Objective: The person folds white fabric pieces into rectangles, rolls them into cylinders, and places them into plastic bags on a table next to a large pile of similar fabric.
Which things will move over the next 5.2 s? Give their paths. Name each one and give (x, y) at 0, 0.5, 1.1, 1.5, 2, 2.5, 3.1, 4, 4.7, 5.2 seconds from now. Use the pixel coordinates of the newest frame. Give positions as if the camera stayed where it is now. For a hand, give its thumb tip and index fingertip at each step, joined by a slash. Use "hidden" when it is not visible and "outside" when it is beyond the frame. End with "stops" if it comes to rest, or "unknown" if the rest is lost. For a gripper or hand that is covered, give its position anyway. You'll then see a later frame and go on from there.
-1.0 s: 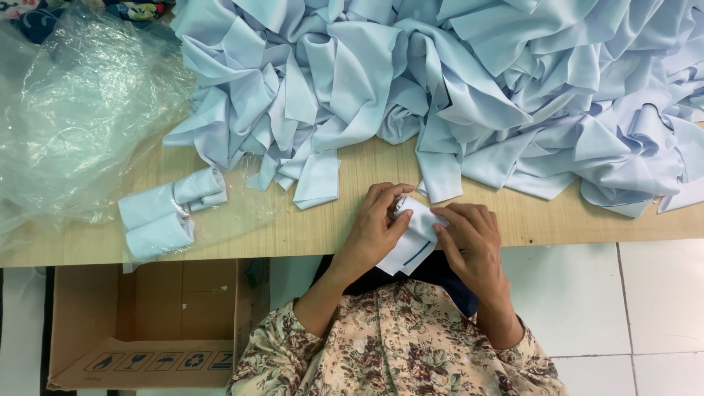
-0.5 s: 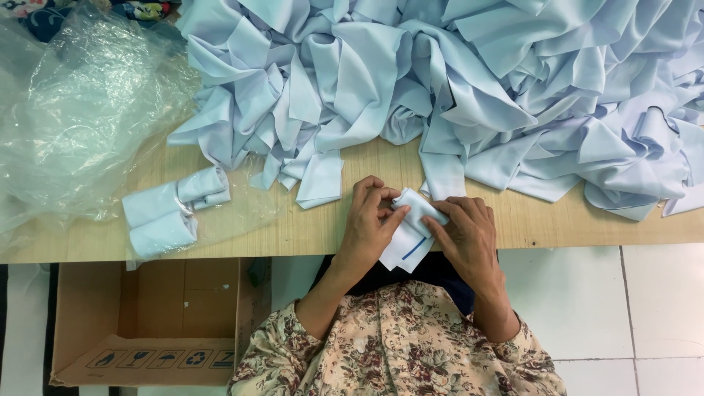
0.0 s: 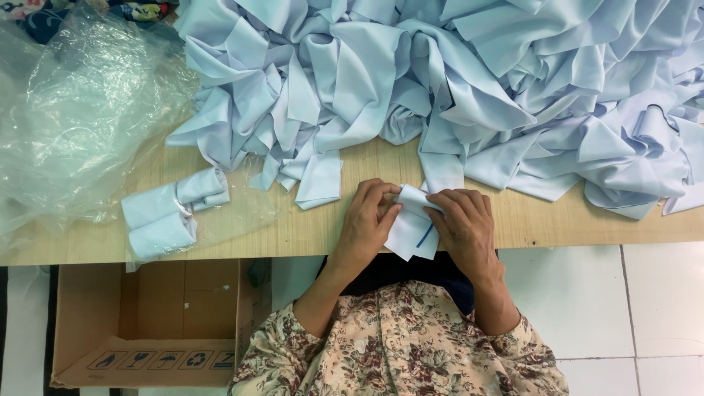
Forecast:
white fabric piece with blue stripe: (415, 221) (409, 229) (412, 234) (398, 226) (355, 219) (341, 208) (310, 236) (249, 247) (251, 246) (232, 259)
clear plastic bag of fabric rolls: (191, 212) (191, 212) (191, 212) (191, 212) (191, 212) (220, 221) (208, 235) (204, 245) (234, 230) (226, 236)
left hand: (400, 207)/(398, 189) (397, 231)/(406, 210) (399, 237)/(406, 220) (385, 236)/(392, 212) (281, 195)/(241, 178) (289, 226)/(278, 210) (288, 239)/(285, 225) (286, 258)/(287, 246) (321, 265)/(298, 244) (268, 278)/(264, 271)
right hand: (430, 207)/(429, 194) (431, 235)/(413, 227) (422, 238)/(422, 216) (413, 231)/(410, 216) (373, 223)/(368, 208) (357, 212)/(359, 193) (327, 234)/(328, 213) (284, 242)/(293, 242) (335, 229)/(324, 215) (324, 274)/(303, 276)

